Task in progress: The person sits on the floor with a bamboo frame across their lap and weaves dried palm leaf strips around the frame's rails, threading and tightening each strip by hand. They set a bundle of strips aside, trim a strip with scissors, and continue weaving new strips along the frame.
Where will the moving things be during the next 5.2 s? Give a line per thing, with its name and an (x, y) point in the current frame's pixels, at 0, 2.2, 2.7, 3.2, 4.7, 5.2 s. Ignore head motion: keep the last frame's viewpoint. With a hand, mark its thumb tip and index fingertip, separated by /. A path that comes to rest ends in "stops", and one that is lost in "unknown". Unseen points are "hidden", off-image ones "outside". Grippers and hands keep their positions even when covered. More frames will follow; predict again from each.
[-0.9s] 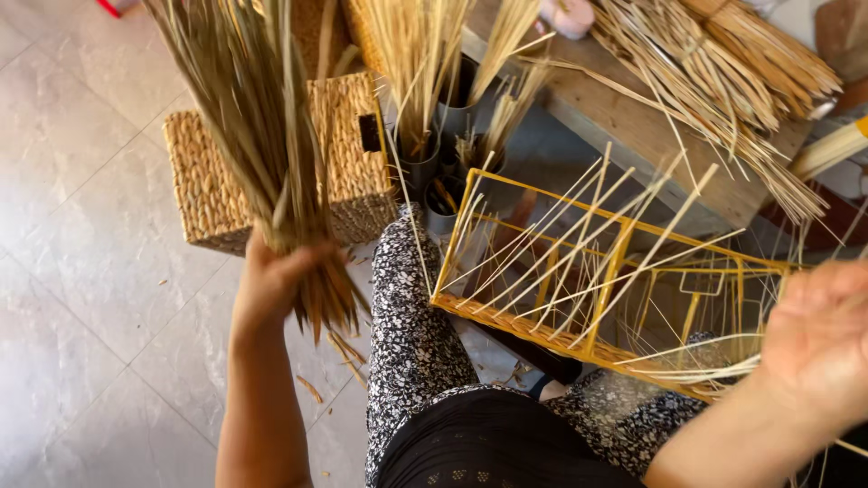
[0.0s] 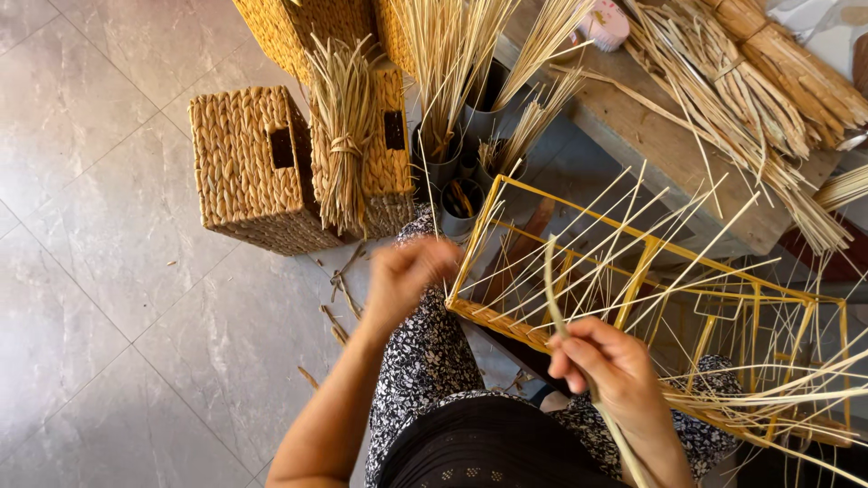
yellow basket frame with spokes: (637, 287) (637, 287) (637, 287) (637, 287) (662, 287) (655, 297)
long greenish leaf strip: (576, 359) (585, 322) (582, 330) (576, 352) (558, 354) (627, 377)
left hand: (450, 252)/(460, 248) (555, 281)/(554, 287) (553, 289)/(552, 292) (564, 315)/(560, 313) (487, 312)/(487, 269) (488, 312)/(482, 282)

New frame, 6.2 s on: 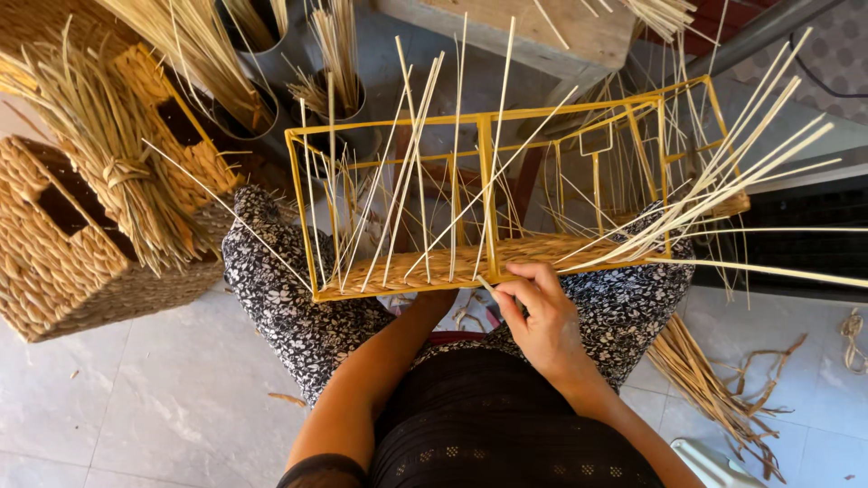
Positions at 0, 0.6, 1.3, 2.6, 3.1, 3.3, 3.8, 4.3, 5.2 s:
yellow basket frame with spokes: (488, 197) (509, 198) (477, 208) (455, 206) (456, 205) (446, 209) (441, 208) (450, 209) (461, 211)
long greenish leaf strip: (488, 287) (507, 283) (468, 368) (395, 339) (392, 338) (389, 337) (386, 330) (371, 322) (394, 337)
left hand: (472, 269)/(467, 251) (485, 275)/(479, 256) (345, 327)/(322, 298) (367, 301)/(342, 282) (346, 287)/(361, 272) (353, 286)/(372, 274) (357, 281)/(368, 283) (317, 293)/(326, 295) (333, 298)/(342, 288)
right hand: (494, 293)/(502, 286) (513, 291)/(521, 285) (478, 354)/(473, 354) (396, 322)/(393, 330) (393, 318)/(388, 324) (391, 314)/(387, 322) (388, 327)/(382, 336) (371, 335)/(372, 329) (405, 364)/(399, 335)

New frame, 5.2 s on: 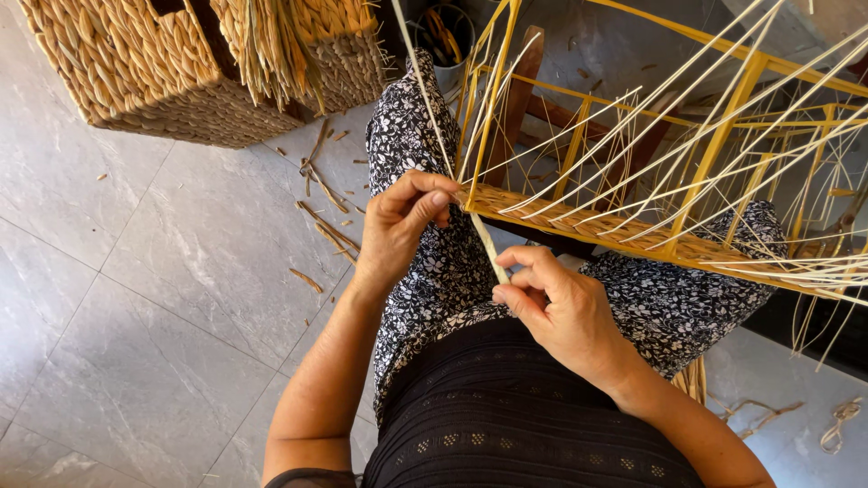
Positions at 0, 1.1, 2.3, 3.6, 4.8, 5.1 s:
yellow basket frame with spokes: (712, 152) (713, 151) (736, 156) (721, 152) (711, 152) (725, 155)
long greenish leaf strip: (495, 260) (476, 276) (566, 64) (512, 144) (502, 121) (494, 146)
left hand: (443, 195)/(453, 189) (455, 219)/(457, 202) (472, 208)/(473, 195) (467, 216)/(465, 205) (470, 196)/(466, 181) (472, 208)/(468, 186)
right hand: (497, 291)/(504, 260) (474, 321)/(472, 309) outside (507, 145)/(503, 141) (495, 124)/(486, 114) (488, 146)/(483, 141)

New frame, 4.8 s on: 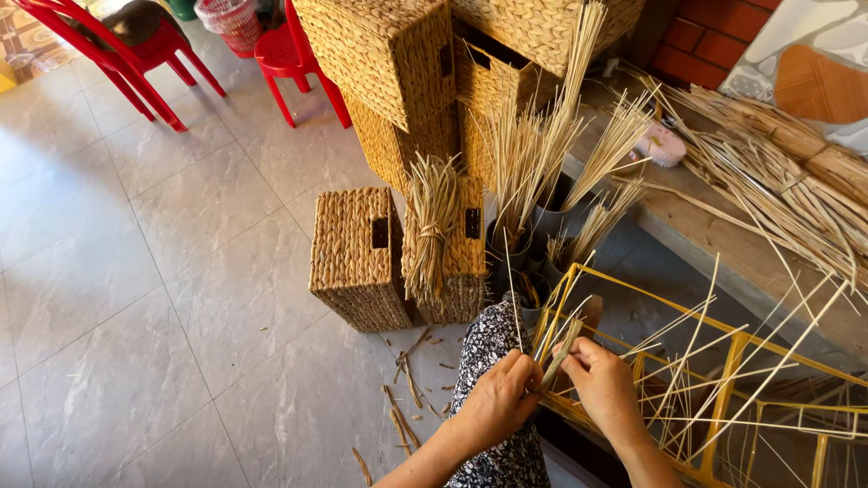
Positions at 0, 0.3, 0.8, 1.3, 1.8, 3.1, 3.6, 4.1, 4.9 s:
long greenish leaf strip: (563, 350) (556, 366) (583, 367) (582, 375) outside (613, 345) (593, 326) (570, 362) (589, 368)
left hand: (534, 396)/(532, 382) (534, 401)/(533, 383) (537, 403)/(540, 395) (538, 401)/(538, 394) (540, 403)/(539, 391) (549, 412)/(554, 400) (547, 406)/(546, 402) (544, 405)/(545, 401) (549, 424)/(541, 403)
right hand: (557, 350)/(552, 343) (552, 364)/(549, 362) (597, 423)/(604, 403) (534, 434)/(538, 428) (565, 474)/(549, 443) (627, 382)/(616, 363) (572, 391)/(553, 379) (582, 347)/(577, 343) (584, 352)/(590, 351)

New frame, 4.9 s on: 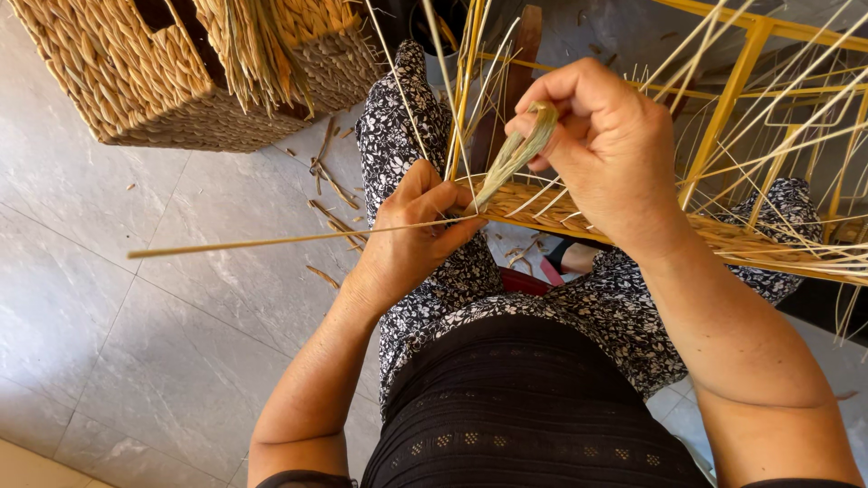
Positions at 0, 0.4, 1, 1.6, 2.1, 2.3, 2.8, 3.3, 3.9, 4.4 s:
long greenish leaf strip: (522, 146) (514, 151) (506, 173) (483, 262) (536, 354) (590, 358) (489, 360) (522, 93) (512, 153) (498, 156)
left hand: (479, 224)/(464, 204) (476, 220)/(463, 203) (462, 226)/(463, 208) (469, 207)/(466, 200) (467, 200)/(468, 193) (465, 232)/(472, 204) (467, 198)/(472, 197) (475, 220)/(477, 173) (479, 222)/(465, 209) (476, 225)/(463, 212)
right hand: (513, 124)/(521, 117) (516, 130)/(523, 123) (542, 180)/(550, 143) (473, 360)/(476, 354) (497, 284)/(486, 266) (510, 295)/(502, 276) (457, 322)/(449, 290) (531, 88)/(552, 9) (510, 118)/(491, 110) (506, 130)/(490, 125)

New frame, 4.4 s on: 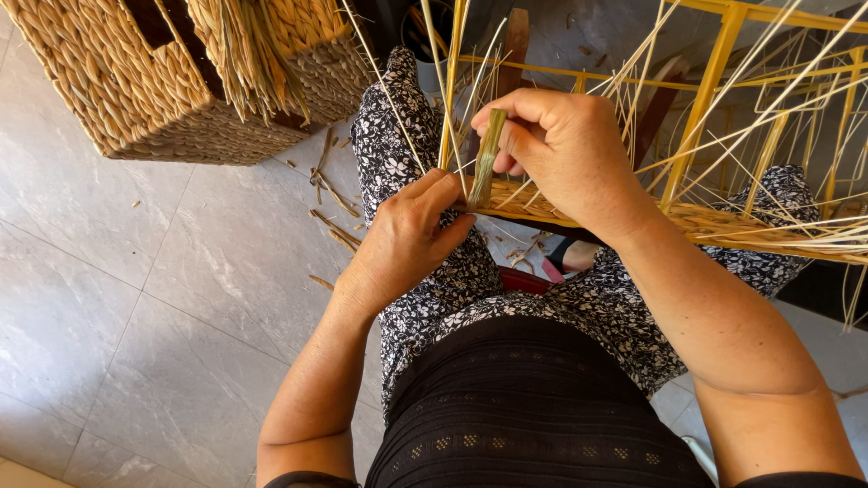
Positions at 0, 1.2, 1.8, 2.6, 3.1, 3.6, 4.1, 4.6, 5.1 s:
yellow basket frame with spokes: (697, 108) (684, 128) (653, 124) (682, 123) (681, 115) (676, 124) stops
long greenish leaf strip: (488, 149) (463, 130) (422, 126) (493, 128) (494, 117) (491, 149) (489, 153) (481, 165) (497, 161)
left hand: (470, 219)/(456, 206) (450, 217)/(456, 195) (438, 211)/(434, 196) (469, 198)/(466, 191) (465, 211)/(463, 198) (470, 212)/(462, 199) (466, 211)/(457, 194) (467, 213)/(456, 191) (470, 205)/(462, 200)
right hand: (495, 123)/(478, 119) (476, 218)/(487, 219) (449, 183)/(463, 187) (484, 119)/(479, 112) (515, 68)/(514, 64) (494, 131)/(491, 127) (491, 133)/(488, 131) (480, 157)/(482, 149) (482, 232)/(489, 218)

